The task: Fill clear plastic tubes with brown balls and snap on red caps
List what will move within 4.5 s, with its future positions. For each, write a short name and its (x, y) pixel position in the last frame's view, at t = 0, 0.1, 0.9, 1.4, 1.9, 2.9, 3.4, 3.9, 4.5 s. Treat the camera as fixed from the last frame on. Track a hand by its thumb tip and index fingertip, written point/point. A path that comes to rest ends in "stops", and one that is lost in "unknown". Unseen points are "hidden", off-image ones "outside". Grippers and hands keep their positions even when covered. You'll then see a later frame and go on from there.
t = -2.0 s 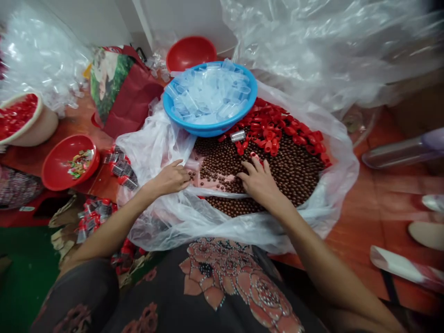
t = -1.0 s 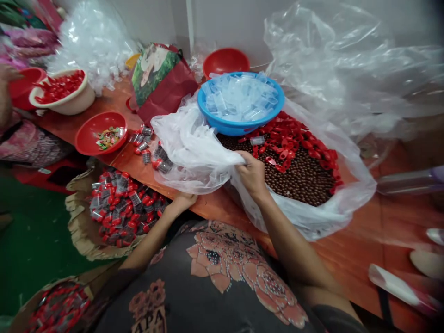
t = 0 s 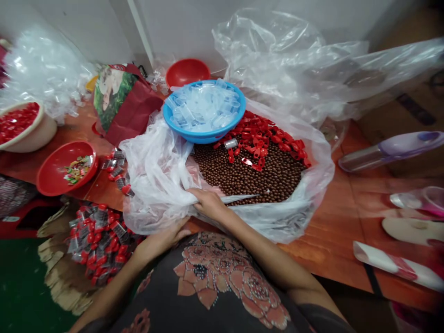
clear plastic tube: hidden hidden (190, 151) (229, 177) (221, 166) (250, 174) (249, 170) (238, 174) (241, 182)
red plastic cap: hidden hidden hidden hidden hidden hidden (255, 160) (251, 160) (246, 168)
left hand: (191, 234)/(197, 223) (188, 243)/(198, 227) (190, 158)/(190, 149) (224, 183)/(234, 170) (225, 172)/(225, 157) (251, 177)/(243, 172) (251, 176)/(242, 169) (242, 175)/(242, 170) (246, 184)/(246, 176)
right hand: (195, 203)/(184, 191) (193, 206)/(182, 196) (195, 193)/(197, 176) (235, 196)/(227, 192) (231, 188)/(220, 177) (276, 179)/(268, 172) (258, 161)/(252, 158) (255, 165)/(253, 159) (256, 174)/(250, 168)

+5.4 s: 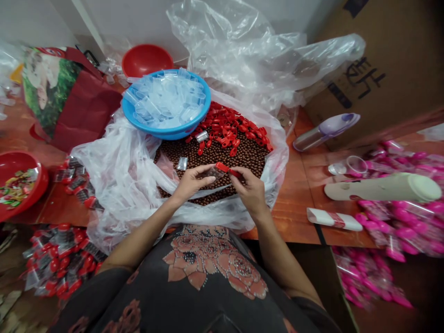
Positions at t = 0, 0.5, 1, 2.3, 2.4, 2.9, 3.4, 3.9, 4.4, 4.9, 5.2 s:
clear plastic tube: (216, 176) (215, 179) (214, 184) (206, 192) (202, 193) (182, 192) hidden hidden hidden hidden hidden
clear plastic tube: (182, 164) (182, 164) (182, 164) (182, 164) (182, 164) (182, 164) (182, 164) (182, 165) (192, 165) (221, 163) (229, 163)
red plastic cap: (225, 168) (218, 174) (225, 176) (207, 181) (202, 183) (182, 182) hidden hidden hidden hidden hidden
red plastic cap: hidden hidden hidden hidden hidden hidden hidden (234, 152) (241, 157) (234, 181) (240, 174)
left hand: (215, 179)/(216, 166) (216, 179)/(219, 165) (218, 173)/(220, 170) (206, 171)/(212, 168) (200, 172)/(206, 167) (171, 172)/(180, 170) unknown
right hand: (232, 176)/(228, 169) (224, 185)/(219, 170) (225, 177)/(230, 166) (202, 194)/(205, 179) (197, 196)/(200, 179) (178, 199)/(178, 175) (199, 186)/(193, 174) (240, 161)/(232, 154) (239, 160)/(238, 154) (238, 183)/(239, 181) (243, 180)/(240, 170)

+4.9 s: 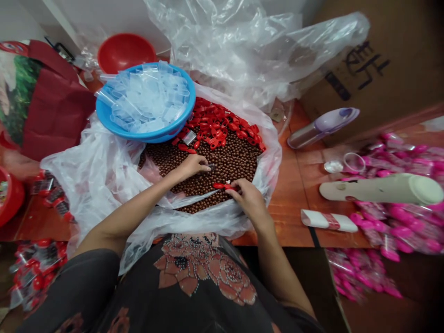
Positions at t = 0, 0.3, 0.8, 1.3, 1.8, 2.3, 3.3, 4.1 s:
clear plastic tube: (210, 166) (218, 167) (215, 167) (207, 173) (210, 175) (222, 174) (210, 187) (201, 196)
red plastic cap: (223, 186) (229, 179) (240, 176) (240, 172) (232, 167) (238, 164) (212, 175) (198, 177)
left hand: (210, 170)/(209, 168) (217, 169)/(215, 167) (216, 170)/(214, 165) (208, 177)/(211, 169) (210, 178)/(214, 173) (220, 176)/(227, 170) (210, 189)/(216, 182) (190, 169)/(204, 173)
right hand: (227, 188)/(229, 186) (232, 186)/(229, 175) (231, 181)/(235, 174) (236, 180)/(237, 170) (234, 176)/(234, 168) (240, 174)/(240, 164) (220, 186)/(217, 177) (200, 200)/(204, 178)

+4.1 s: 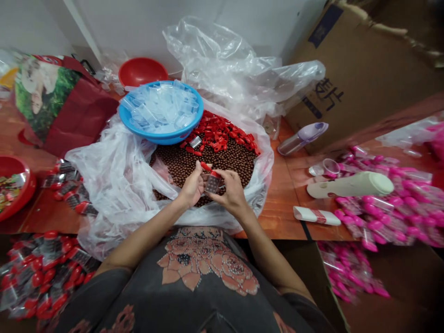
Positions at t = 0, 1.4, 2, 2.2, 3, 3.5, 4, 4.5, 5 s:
clear plastic tube: (196, 142) (196, 142) (198, 141) (197, 142) (218, 166) (224, 168) (222, 175) (221, 178) (211, 187)
red plastic cap: hidden (194, 151) (215, 168) (215, 165) (241, 168) (236, 160) (226, 167) (224, 169) (222, 179)
right hand: (209, 190)/(214, 170) (199, 158)/(197, 153) (225, 170)/(221, 172) (220, 171)/(214, 164) (242, 171)/(242, 164) (238, 163)/(236, 155) (232, 172)/(225, 161) (216, 182)/(224, 162) (216, 186)/(220, 171)

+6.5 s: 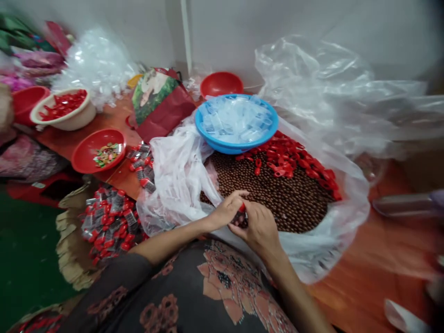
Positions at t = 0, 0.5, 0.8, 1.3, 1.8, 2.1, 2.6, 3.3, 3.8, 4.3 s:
white plastic bag of brown balls: (246, 191) (246, 191) (246, 191) (246, 191) (235, 190) (228, 187) (234, 178) (217, 193) (222, 199) (222, 199)
blue basin of clear tubes: (237, 122) (237, 122) (237, 122) (237, 122) (237, 122) (237, 122) (237, 122) (237, 122) (237, 118) (216, 67)
pile of red caps: (291, 159) (291, 159) (291, 159) (291, 159) (291, 159) (291, 159) (291, 159) (291, 159) (284, 155) (271, 155)
right hand: (232, 221)/(241, 200) (222, 211)/(214, 206) (217, 203)/(211, 196) (216, 207)/(209, 200) (271, 255)/(269, 229) (284, 267)/(276, 253) (333, 240)/(316, 230) (282, 275)/(276, 249) (297, 166)/(291, 155) (261, 129)/(256, 126)

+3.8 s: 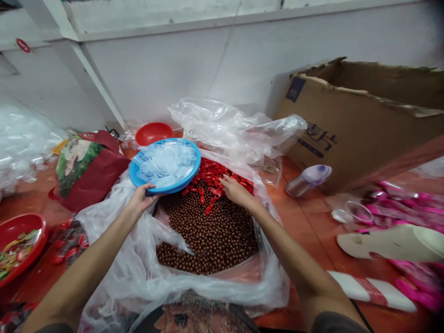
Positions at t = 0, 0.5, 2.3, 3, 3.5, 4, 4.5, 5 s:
white plastic bag of brown balls: (187, 242) (187, 242) (183, 232) (186, 227) stops
blue basin of clear tubes: (165, 166) (122, 139) (157, 160) stops
clear plastic tube: hidden hidden hidden hidden hidden hidden (208, 170) (187, 237)
pile of red caps: (215, 180) (208, 182) (213, 186) (211, 191) (216, 195) stops
left hand: (156, 188)/(155, 180) (93, 170)/(96, 158) (151, 179)/(153, 178) (213, 165)/(209, 159) (202, 212)/(207, 193) unknown
right hand: (225, 188)/(219, 180) (190, 166)/(188, 164) (216, 156)/(210, 151) (214, 168)/(212, 162) (233, 191)/(219, 186) (226, 259)/(208, 250) (227, 254)/(214, 248) (207, 243)/(203, 232)

